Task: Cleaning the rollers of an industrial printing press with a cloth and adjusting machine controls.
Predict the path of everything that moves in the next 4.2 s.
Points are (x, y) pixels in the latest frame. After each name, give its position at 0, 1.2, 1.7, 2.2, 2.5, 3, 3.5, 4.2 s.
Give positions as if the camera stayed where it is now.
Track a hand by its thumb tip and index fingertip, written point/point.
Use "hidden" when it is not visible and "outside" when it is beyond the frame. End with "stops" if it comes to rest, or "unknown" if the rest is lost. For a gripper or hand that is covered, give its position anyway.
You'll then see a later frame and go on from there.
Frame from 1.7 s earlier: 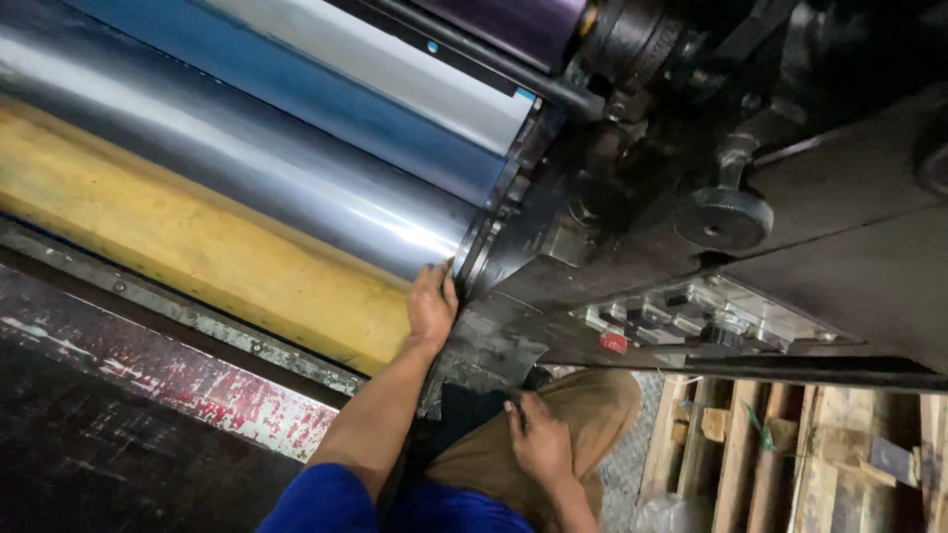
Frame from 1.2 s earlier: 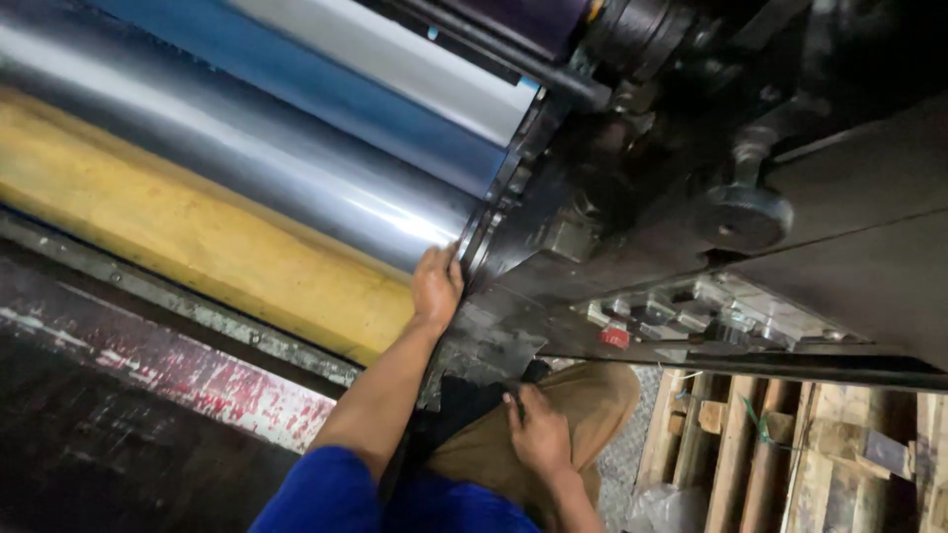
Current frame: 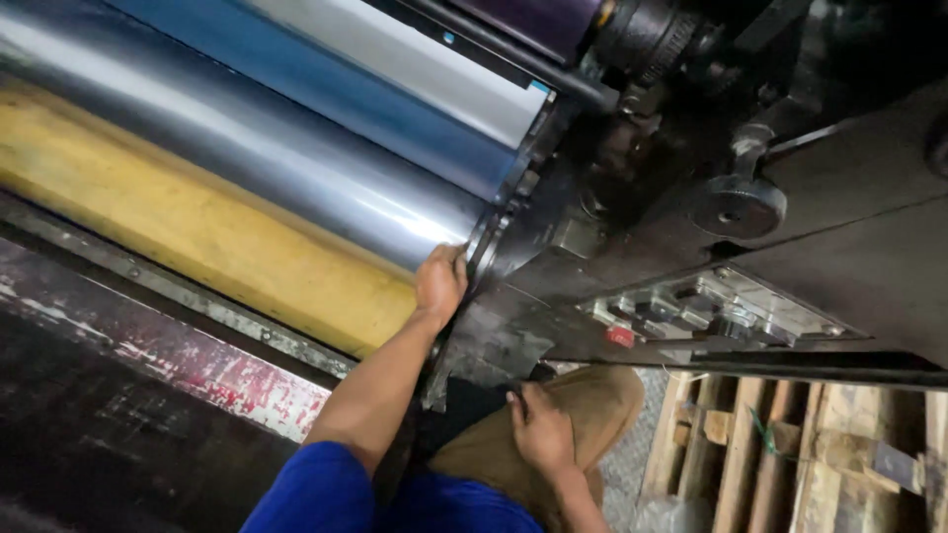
dark cleaning cloth: (468, 403) (468, 403) (468, 403) (468, 403) (490, 413) (494, 387) (429, 247) (419, 251)
black-handled hand tool: (520, 395) (518, 407) (526, 410) (534, 412) (538, 413) (537, 403) stops
left hand: (457, 259)/(458, 252) (421, 429)/(449, 402) unknown
right hand: (511, 398)/(518, 391) (511, 404)/(520, 405) (494, 405)/(509, 408) (489, 409)/(503, 411) (520, 413)/(528, 410) (526, 406)/(534, 399) stops

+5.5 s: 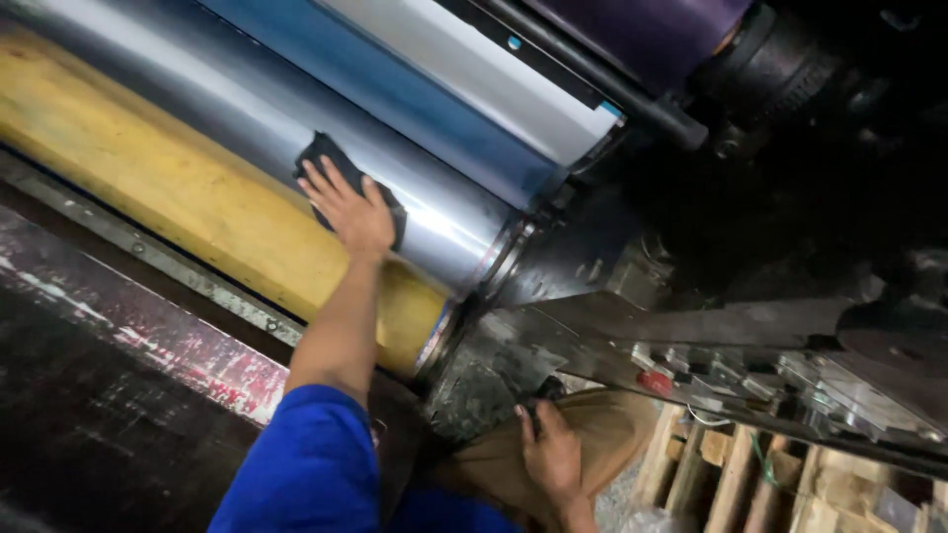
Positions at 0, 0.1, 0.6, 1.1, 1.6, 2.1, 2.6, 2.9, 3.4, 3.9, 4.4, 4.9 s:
dark cleaning cloth: (347, 190) (380, 203) (464, 252) (431, 207) (448, 228) (446, 245) (263, 114) (344, 182) (254, 136) (403, 203) (333, 158) (434, 216)
black-handled hand tool: (532, 409) (528, 407) (533, 405) (533, 406) (530, 409) (529, 402) (597, 420) (561, 410) (566, 399) (554, 394) (551, 393) (545, 392)
left hand: (379, 184)/(339, 159) (415, 211)/(382, 182) (485, 294)/(492, 250) (469, 225)/(448, 182) (497, 250)/(468, 205) (475, 275)/(465, 231) (300, 105)/(255, 79) (398, 198)/(374, 161) (296, 128)/(257, 105) (456, 226)/(438, 186) (371, 178)/(363, 145) (472, 250)/(462, 205)
right hand: (520, 410)/(529, 408) (518, 409)/(528, 409) (523, 408)/(536, 412) (522, 406)/(534, 410) (519, 406)/(534, 414) (518, 404)/(531, 407) (590, 422)/(593, 427) (553, 414)/(565, 420) (561, 403)/(573, 410) (545, 400)/(558, 406) (540, 397)/(550, 398) (538, 396)/(550, 406)

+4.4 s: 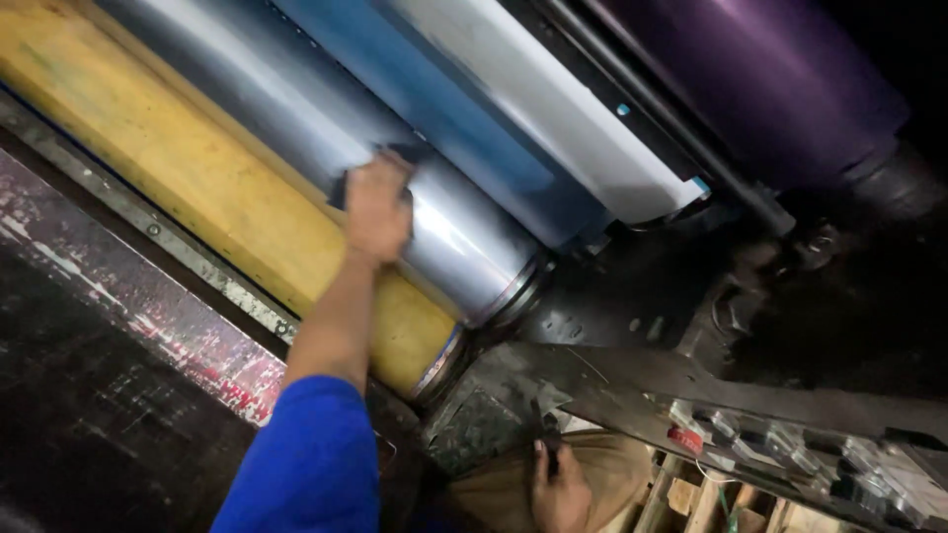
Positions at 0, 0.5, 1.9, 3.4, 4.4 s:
dark cleaning cloth: (378, 181) (465, 254) (410, 210) (389, 165) (412, 196)
left hand: (404, 200)/(402, 165) (494, 287)/(492, 240) (441, 241)/(450, 199) (421, 189)/(408, 152) (443, 211)/(429, 171)

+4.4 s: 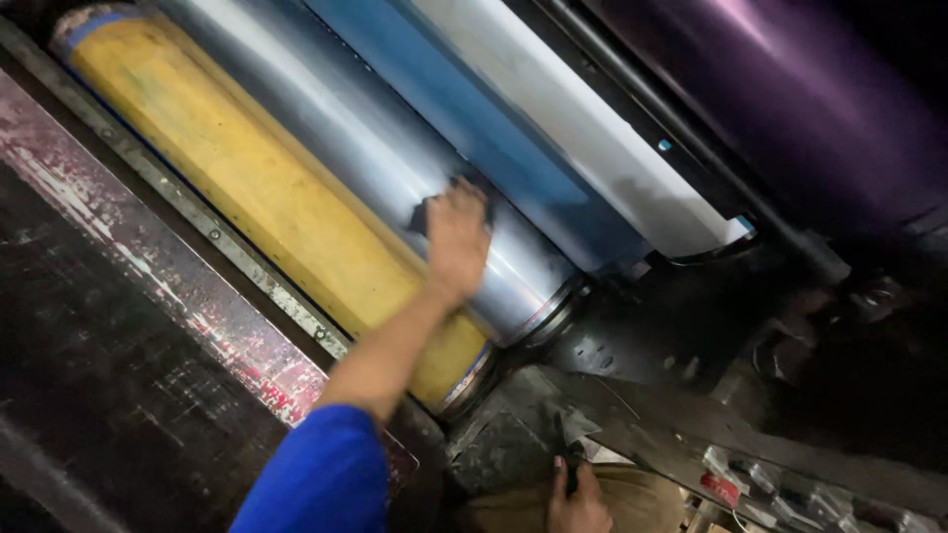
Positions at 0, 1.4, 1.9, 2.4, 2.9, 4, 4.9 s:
dark cleaning cloth: (453, 212) (521, 303) (520, 282) (488, 250) (505, 278) (391, 168) (401, 160)
black-handled hand tool: (570, 460) (562, 476) (565, 481) (564, 475) (572, 471) (568, 462) (554, 462)
left hand: (482, 229)/(472, 189) (516, 344)/(556, 314) (549, 311)/(562, 273) (509, 280)/(524, 242) (535, 304)/(541, 260) (427, 175)/(400, 138) (439, 173)/(417, 136)
right hand: (562, 460)/(574, 464) (555, 477)/(565, 478) (556, 474)/(566, 484) (555, 476)/(565, 479) (563, 476)/(574, 484) (559, 470)/(573, 482) (544, 465)/(551, 468)

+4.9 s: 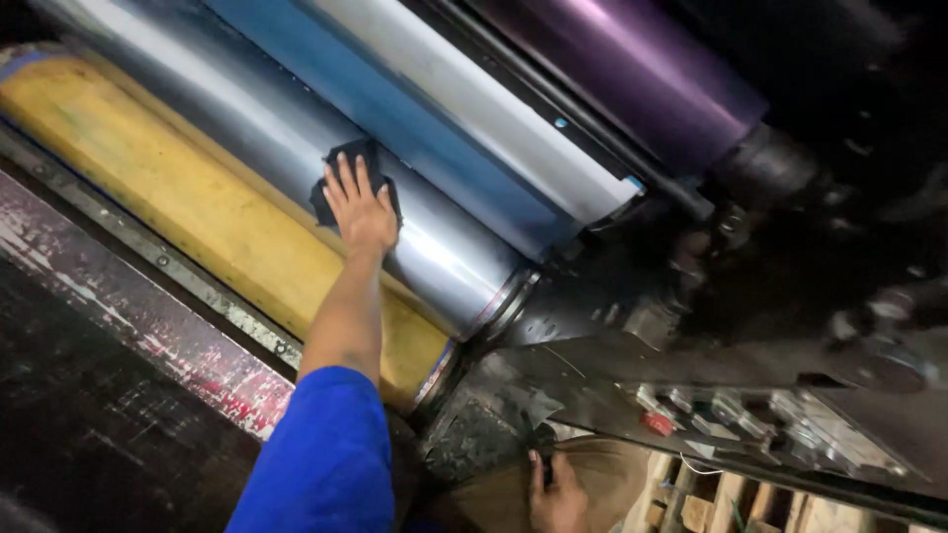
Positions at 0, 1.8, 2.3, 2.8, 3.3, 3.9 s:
dark cleaning cloth: (354, 187) hidden (468, 289) (422, 249) (404, 245) (456, 292)
black-handled hand tool: (545, 453) hidden (544, 458) (555, 456) (565, 454) (566, 467)

